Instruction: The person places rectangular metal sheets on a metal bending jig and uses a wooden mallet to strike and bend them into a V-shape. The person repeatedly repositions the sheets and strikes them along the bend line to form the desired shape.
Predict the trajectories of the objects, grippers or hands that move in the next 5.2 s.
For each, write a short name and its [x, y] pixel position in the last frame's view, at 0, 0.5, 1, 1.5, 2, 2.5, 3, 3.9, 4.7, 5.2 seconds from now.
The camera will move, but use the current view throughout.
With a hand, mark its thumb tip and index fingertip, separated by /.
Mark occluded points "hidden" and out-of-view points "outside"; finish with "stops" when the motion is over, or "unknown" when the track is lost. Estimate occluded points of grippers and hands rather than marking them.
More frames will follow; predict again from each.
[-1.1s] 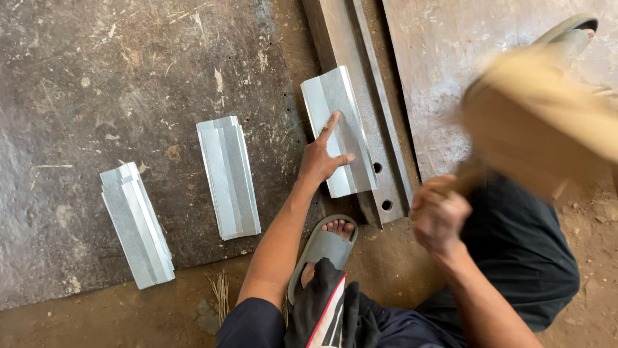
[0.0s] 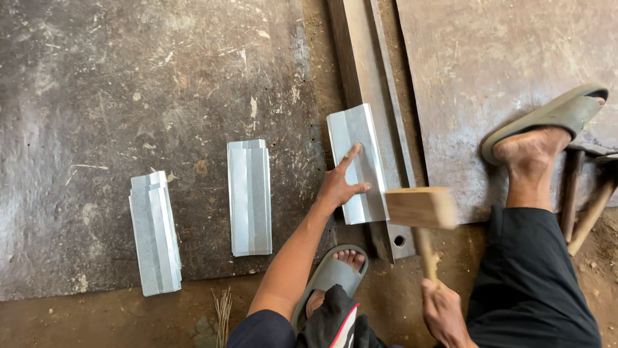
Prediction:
wooden mallet: [422, 220] [550, 237] [422, 160] [527, 135] [416, 114] [398, 131] [411, 184] [442, 210] [451, 215] [453, 215]
bent metal sheet: [358, 164] [359, 163] [360, 162] [359, 163] [359, 163] [357, 163] [359, 162] [356, 161] [248, 204] [243, 196]
left hand: [371, 191]/[356, 145] [370, 188]/[356, 142] [370, 191]/[359, 144] [371, 189]/[358, 143] [368, 191]/[357, 144] [368, 190]/[355, 144] [368, 191]/[354, 146] [356, 177]/[326, 151] [242, 213]/[225, 212] [266, 203]/[250, 183]
right hand: [426, 284]/[428, 301] [477, 274]/[464, 268] [420, 224]/[418, 242] [439, 194]/[425, 216] [415, 177]/[409, 202] [418, 189]/[415, 211] [437, 246]/[426, 268] [440, 270]/[434, 291] [428, 260]/[429, 284] [430, 266]/[438, 287]

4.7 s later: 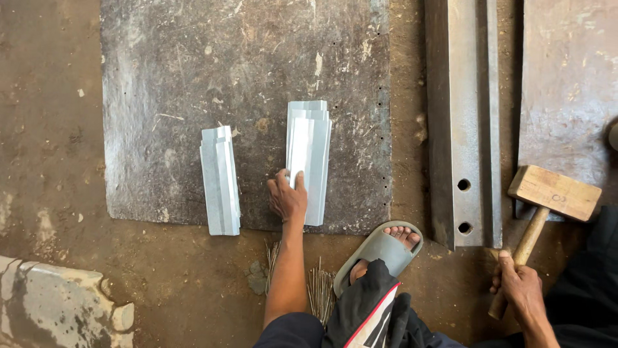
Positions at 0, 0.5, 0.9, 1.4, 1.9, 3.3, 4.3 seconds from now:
wooden mallet: [546, 208] [549, 208] [557, 206] outside outside outside hidden
bent metal sheet: [307, 166] [303, 157] [264, 155] [271, 163] stops
stack of bent metal sheets: [308, 159] [302, 161] [264, 158] [270, 165] stops
steel rail bending jig: [465, 121] [465, 121] [465, 121] [465, 121] [465, 121] [515, 142] [616, 253]
left hand: [300, 174]/[285, 172] [325, 167]/[311, 145] [285, 161]/[268, 140] [366, 243]/[377, 224] [403, 342]/[412, 338] [515, 264]/[550, 251] outside
right hand: [501, 253]/[497, 279] [502, 260]/[507, 284] [513, 266]/[512, 281] outside [545, 246]/[512, 250] [506, 226]/[483, 218] outside

